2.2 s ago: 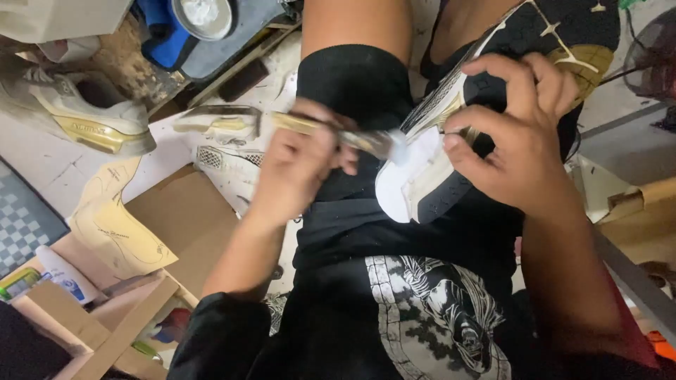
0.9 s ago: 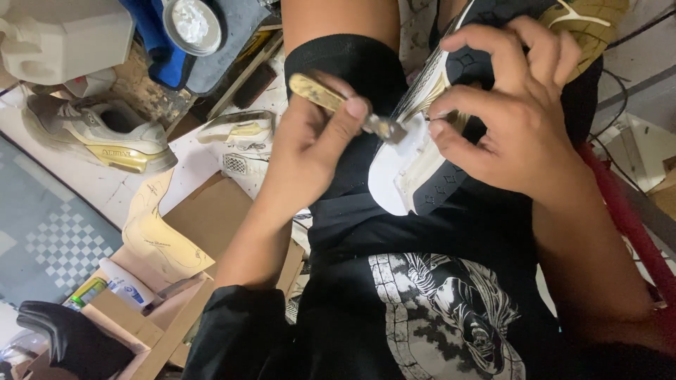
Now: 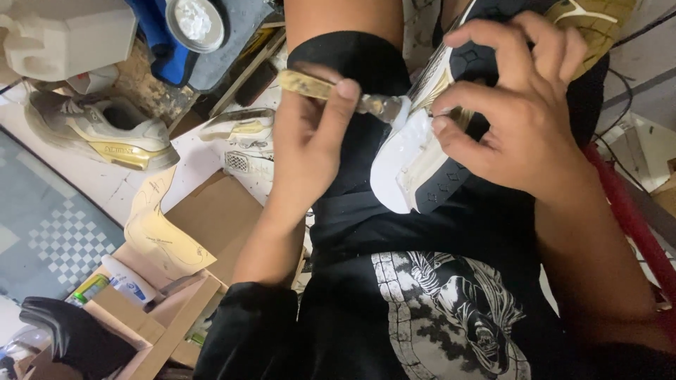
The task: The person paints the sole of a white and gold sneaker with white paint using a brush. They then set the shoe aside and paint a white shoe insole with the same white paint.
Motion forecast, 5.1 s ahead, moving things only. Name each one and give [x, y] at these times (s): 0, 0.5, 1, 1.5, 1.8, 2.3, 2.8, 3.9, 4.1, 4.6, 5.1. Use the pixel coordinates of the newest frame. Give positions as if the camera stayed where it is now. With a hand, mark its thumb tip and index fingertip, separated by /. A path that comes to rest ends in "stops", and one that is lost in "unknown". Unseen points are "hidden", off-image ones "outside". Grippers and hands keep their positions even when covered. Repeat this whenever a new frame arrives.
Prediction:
wooden-handled paintbrush: [346, 97] [333, 118] [354, 124] [361, 133] [377, 118] [357, 138] [377, 128] [388, 174] [395, 166] [355, 185] [384, 107]
left hand: [350, 88]/[347, 86] [337, 110]/[332, 109] [364, 120]/[360, 122] [373, 125]/[367, 133] [388, 117]/[384, 111] [363, 132]/[362, 132] [383, 115]/[381, 120] [395, 178]/[396, 166] [403, 172]/[406, 159] [367, 197]/[371, 181] [402, 116]/[405, 115]
right hand: [435, 116]/[443, 116] [434, 111]/[439, 111] [435, 105]/[443, 109] [434, 108]/[444, 114] [435, 109]/[444, 115] [435, 108]/[448, 111] [439, 110]/[451, 118] [437, 110]/[438, 103] [435, 105]/[439, 104] [436, 105]/[439, 100] [438, 110]/[444, 105]

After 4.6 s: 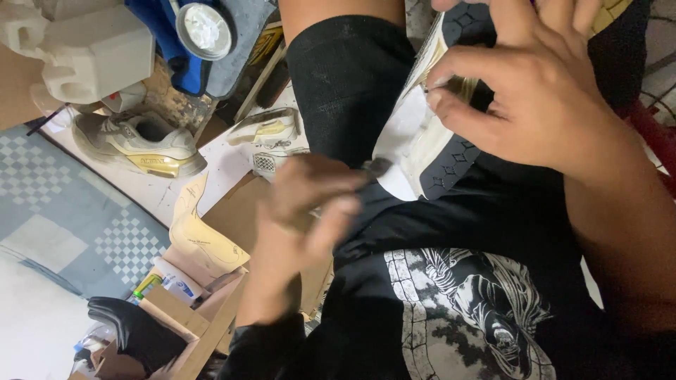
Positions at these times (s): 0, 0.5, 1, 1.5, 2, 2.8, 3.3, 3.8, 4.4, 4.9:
wooden-handled paintbrush: [343, 188] [370, 103] [342, 115] [341, 120] [364, 128] [345, 86] [330, 121] [340, 140] [384, 173] [395, 179]
white and gold sneaker with black outsole: [488, 53] [482, 62] [476, 63] [479, 62] [490, 57] [486, 60] [483, 62] [489, 57] [485, 53] [481, 56]
left hand: [354, 200]/[363, 182] [388, 111]/[394, 108] [362, 116]/[372, 110] [357, 117]/[370, 119] [363, 111]/[391, 130] [351, 76]/[362, 91] [332, 110]/[351, 119] [345, 130]/[359, 145] [403, 182]/[392, 167] [413, 177]/[405, 171]
right hand: [433, 93]/[436, 87] [437, 97]/[443, 91] [434, 100]/[435, 91] [432, 101]/[440, 101] [467, 63]/[457, 85] [462, 65]/[453, 84] [460, 62]/[451, 82] [462, 37]/[456, 50] [455, 35]/[453, 49] [452, 36]/[447, 51]

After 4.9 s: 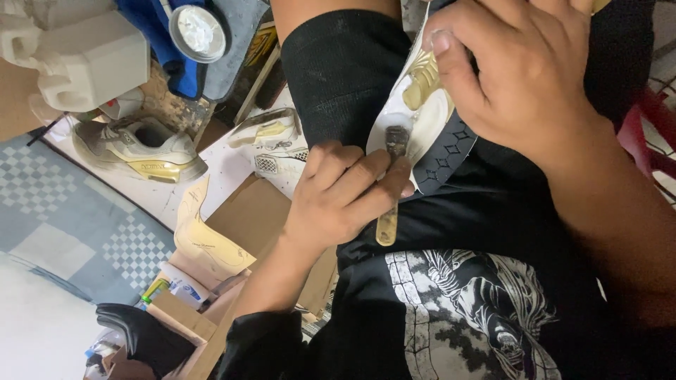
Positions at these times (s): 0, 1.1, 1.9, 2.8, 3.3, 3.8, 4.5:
wooden-handled paintbrush: [392, 179] [331, 113] [324, 221] [317, 114] [264, 112] [181, 190] [223, 115]
white and gold sneaker with black outsole: [477, 49] [477, 61] [459, 52] [452, 56] [471, 53] [465, 59] [440, 33]
left hand: [410, 177]/[402, 172] [337, 110]/[354, 114] [288, 225]/[345, 215] [320, 109]/[339, 115] [247, 105]/[273, 104] [165, 200]/[168, 190] [218, 114]/[234, 101]
right hand: [446, 28]/[442, 45] [450, 35]/[449, 53] [457, 21]/[470, 35] [451, 38]/[444, 50] [481, 66]/[433, 43] [448, 125]/[426, 36] [406, 116]/outside

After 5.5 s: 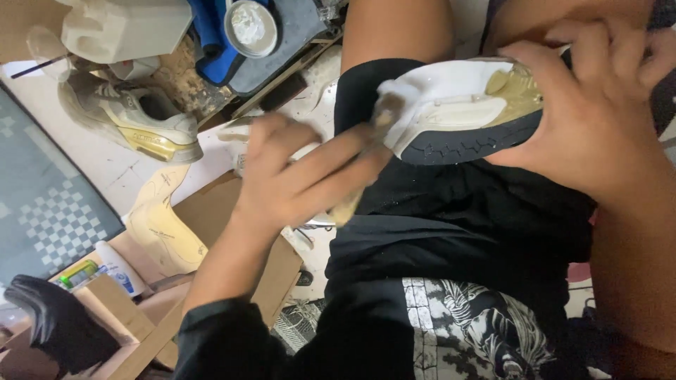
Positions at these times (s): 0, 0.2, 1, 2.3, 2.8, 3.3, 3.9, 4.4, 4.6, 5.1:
wooden-handled paintbrush: [367, 153] [352, 184] [372, 185] [389, 159] [331, 200] [328, 118] [277, 85] [335, 120] [291, 117] [285, 145]
white and gold sneaker with black outsole: [518, 103] [521, 111] [515, 113] [513, 108] [514, 107] [517, 105] [503, 121] [512, 117] [509, 114] [514, 108]
left hand: [371, 144]/[377, 149] [361, 181]/[371, 184] [376, 192]/[378, 187] [395, 169]/[396, 152] [339, 206]/[350, 202] [325, 113]/[334, 109] [261, 71]/[272, 76] [340, 118]/[347, 116] [288, 112]/[298, 108] [276, 138]/[286, 139]
right hand: [471, 154]/[508, 56] [483, 145]/[515, 60] [473, 129]/[512, 62] [488, 154]/[508, 58] [484, 149]/[512, 55] [471, 150]/[513, 59] [474, 149]/[503, 90] [486, 147]/[505, 82] [480, 145]/[501, 75] [462, 159]/[508, 63]

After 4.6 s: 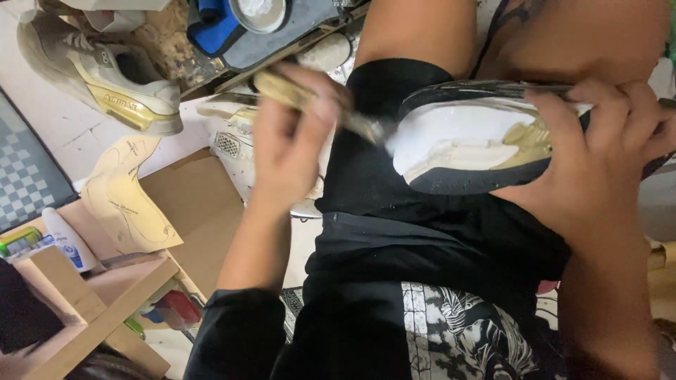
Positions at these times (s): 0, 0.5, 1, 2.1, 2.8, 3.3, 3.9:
wooden-handled paintbrush: [327, 110] [312, 139] [341, 47] [508, 22] [330, 123] outside outside
white and gold sneaker with black outsole: [530, 135] [535, 130] [544, 141] [555, 144] [554, 148] [570, 130] [575, 134]
left hand: [326, 104]/[334, 101] [306, 130]/[312, 132] [337, 31]/[344, 37] [521, 7]/[514, 21] [309, 133]/[311, 110] outside outside
right hand: [496, 162]/[530, 96] [475, 173]/[536, 85] [469, 180]/[536, 98] [474, 182]/[547, 100] [489, 185]/[556, 99] [535, 190]/[635, 73] [545, 179]/[642, 91]

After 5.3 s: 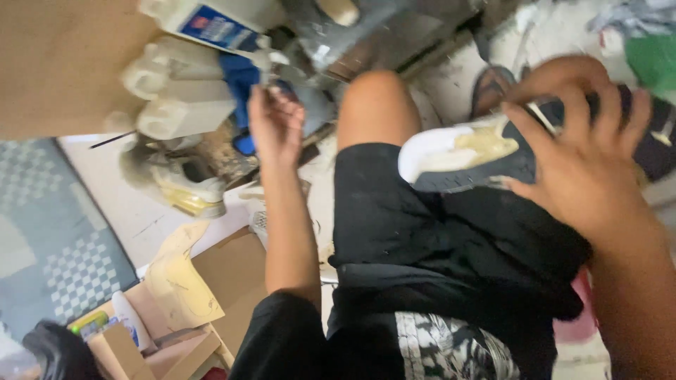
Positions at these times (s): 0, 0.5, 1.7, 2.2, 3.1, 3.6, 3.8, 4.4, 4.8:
wooden-handled paintbrush: [266, 72] [409, 112] [442, 101] [443, 101] [414, 125] [406, 144] [388, 150] [403, 166] [362, 148]
white and gold sneaker with black outsole: [528, 146] [539, 145] [546, 149] [546, 148] [540, 146] [542, 145] [531, 146] [523, 146] [517, 143]
left hand: [257, 88]/[275, 92] [413, 112]/[418, 108] [449, 103]/[449, 101] [449, 101]/[449, 99] [415, 120]/[414, 129] [416, 140]/[407, 142] [395, 144]/[391, 145] [411, 167]/[412, 157] [360, 144]/[363, 144]
right hand: [510, 189]/[510, 110] [509, 183]/[514, 106] [508, 183]/[515, 103] [508, 183]/[516, 105] [507, 181]/[521, 106] [511, 187]/[525, 105] [513, 184]/[526, 105] [507, 186]/[522, 106] [507, 177]/[530, 107]

